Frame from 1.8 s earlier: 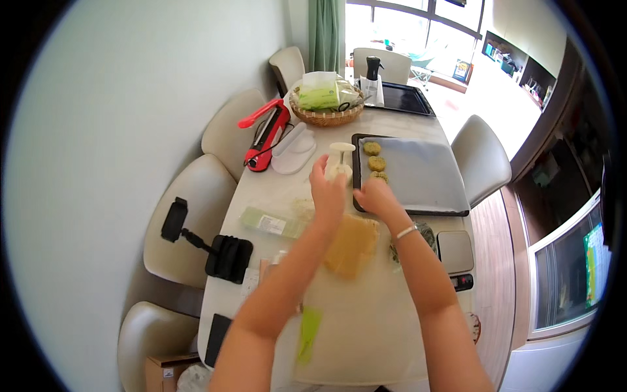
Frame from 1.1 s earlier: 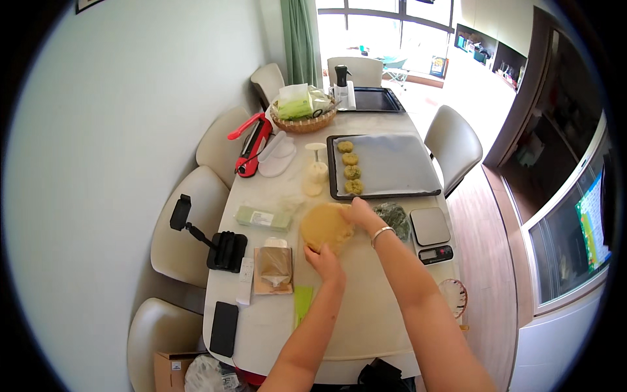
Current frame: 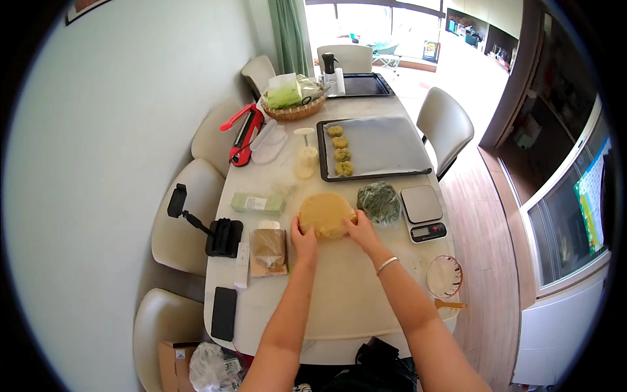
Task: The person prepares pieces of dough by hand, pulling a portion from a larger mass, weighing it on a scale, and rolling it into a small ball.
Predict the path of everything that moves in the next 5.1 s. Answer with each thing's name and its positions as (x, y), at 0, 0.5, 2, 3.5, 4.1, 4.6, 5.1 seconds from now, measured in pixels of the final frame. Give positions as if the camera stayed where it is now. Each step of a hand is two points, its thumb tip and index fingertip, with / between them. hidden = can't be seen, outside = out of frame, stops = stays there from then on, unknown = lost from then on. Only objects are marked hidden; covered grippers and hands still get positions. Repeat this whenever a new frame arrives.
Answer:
left hand: (311, 225)/(300, 213) (325, 250)/(316, 234) (323, 211)/(319, 211) (320, 218)/(319, 217) (329, 238)/(325, 230) (326, 234)/(327, 216) (330, 238)/(330, 219)
right hand: (342, 219)/(349, 213) (351, 233)/(350, 230) (345, 241)/(344, 237) (343, 237)/(336, 227) (348, 231)/(345, 213) (344, 243)/(337, 224) (340, 228)/(337, 222)

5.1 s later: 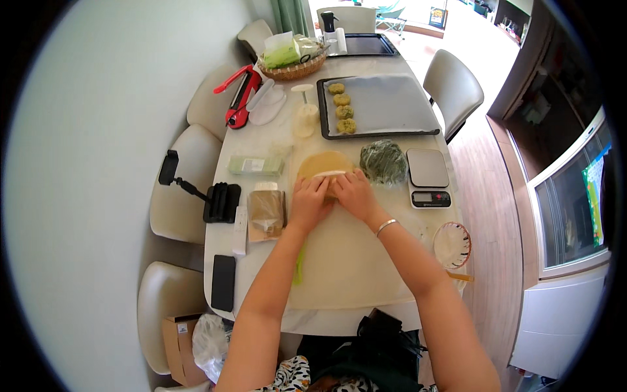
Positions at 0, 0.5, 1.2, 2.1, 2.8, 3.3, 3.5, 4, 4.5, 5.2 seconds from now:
small yellow dough piece: hidden hidden hidden (338, 183) (345, 188) (363, 174) (348, 188) (345, 214) (342, 221) (353, 220)
left hand: (330, 200)/(329, 180) (330, 197)/(330, 177) (330, 196)/(330, 179) (332, 194)/(331, 179) (329, 197)/(329, 179) (334, 195)/(333, 177) (321, 179)/(329, 174) (333, 187)/(354, 195) (324, 198)/(342, 210) (325, 208)/(360, 202)
right hand: (340, 189)/(337, 183) (337, 190)/(337, 183) (342, 191)/(337, 182) (345, 189)/(337, 176) (349, 197)/(344, 185) (364, 176)/(365, 168) (349, 193)/(351, 182) (355, 205)/(350, 192) (361, 202)/(352, 193) (363, 196)/(361, 216)

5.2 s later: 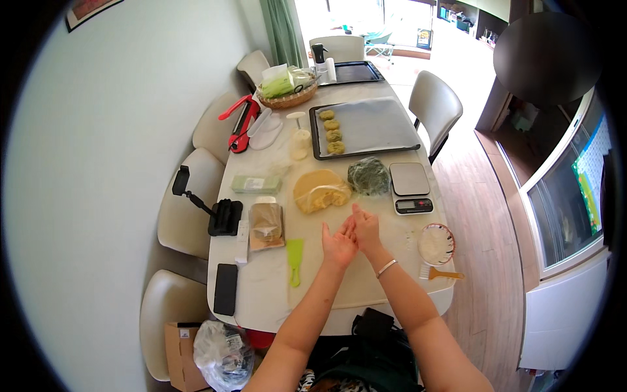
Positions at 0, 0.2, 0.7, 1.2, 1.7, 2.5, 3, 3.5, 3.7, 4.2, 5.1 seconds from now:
small yellow dough piece: (345, 232) (348, 231) (354, 231) hidden hidden (380, 225) hidden hidden hidden (396, 196) (389, 193)
left hand: (320, 221)/(351, 214) (327, 217)/(356, 211) (346, 209)/(355, 214) (418, 216)/(420, 205) (410, 217)/(416, 204) (391, 208)/(393, 205) (392, 203)/(393, 201) (392, 204)/(393, 202) (392, 203)/(394, 201) (402, 184)/(405, 181) (396, 182)/(400, 179)
right hand: (352, 207)/(352, 225) (336, 228)/(340, 229) (380, 208)/(377, 204) (434, 217)/(421, 207) (424, 217)/(420, 215) (432, 209)/(428, 208) (430, 206)/(428, 206) (429, 205)/(428, 203) (429, 204)/(428, 202) (426, 198)/(424, 185) (421, 208)/(428, 211)

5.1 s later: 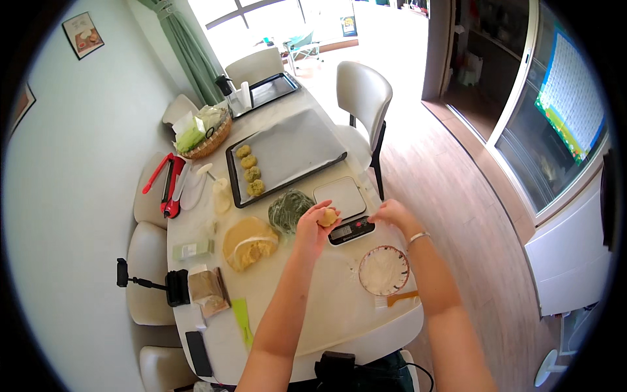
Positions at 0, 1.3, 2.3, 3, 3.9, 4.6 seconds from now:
small yellow dough piece: (327, 217) (341, 204) (344, 199) (343, 198) (343, 199) (339, 195)
left hand: (323, 209)/(329, 202) (338, 210)/(338, 194) (339, 210)/(337, 188) (302, 259)/(298, 249) (349, 208)/(346, 193) (345, 203)/(344, 191)
right hand: (368, 220)/(379, 219) (342, 211)/(337, 196) (342, 200)/(339, 191) (305, 263)/(306, 250) (345, 193)/(348, 192) (345, 195)/(349, 194)

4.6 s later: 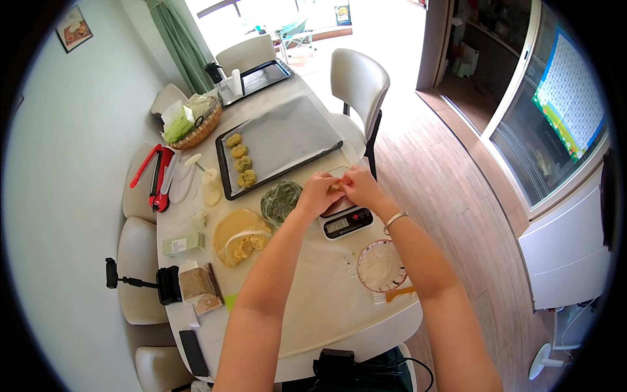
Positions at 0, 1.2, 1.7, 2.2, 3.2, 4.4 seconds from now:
left hand: (342, 194)/(340, 181) (339, 195)/(340, 181) (343, 190)/(339, 171) (335, 182)/(335, 169) (328, 177)/(326, 171) (333, 179)/(331, 172)
right hand: (341, 186)/(346, 184) (345, 189)/(346, 185) (347, 173)/(345, 173) (335, 174)/(334, 175) (344, 166)/(341, 170) (334, 173)/(335, 173)

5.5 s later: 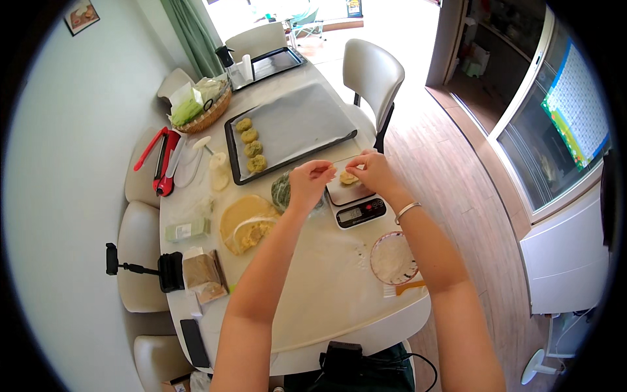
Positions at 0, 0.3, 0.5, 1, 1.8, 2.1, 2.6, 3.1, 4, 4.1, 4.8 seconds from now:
small yellow dough piece: (349, 177) (349, 177) (349, 177) (349, 177) (349, 177) (349, 177) (349, 177) (349, 177) (349, 180) (350, 179) (278, 229)
left hand: (333, 169)/(331, 166) (337, 166)/(335, 164) (338, 165)/(335, 163) (340, 168)/(338, 165) (334, 168)/(334, 162) (285, 205)/(285, 199) (254, 230)/(248, 226) (261, 232)/(255, 230) (344, 182)/(346, 169) (346, 179)/(347, 169) (272, 228)/(272, 219)
right hand: (349, 170)/(350, 168) (351, 161)/(350, 158) (360, 156)/(354, 153) (356, 165)/(352, 164) (348, 155)/(339, 157) (316, 184)/(312, 186) (269, 232)/(266, 229) (275, 230)/(273, 223) (348, 171)/(351, 171) (349, 171)/(352, 171) (283, 228)/(281, 221)

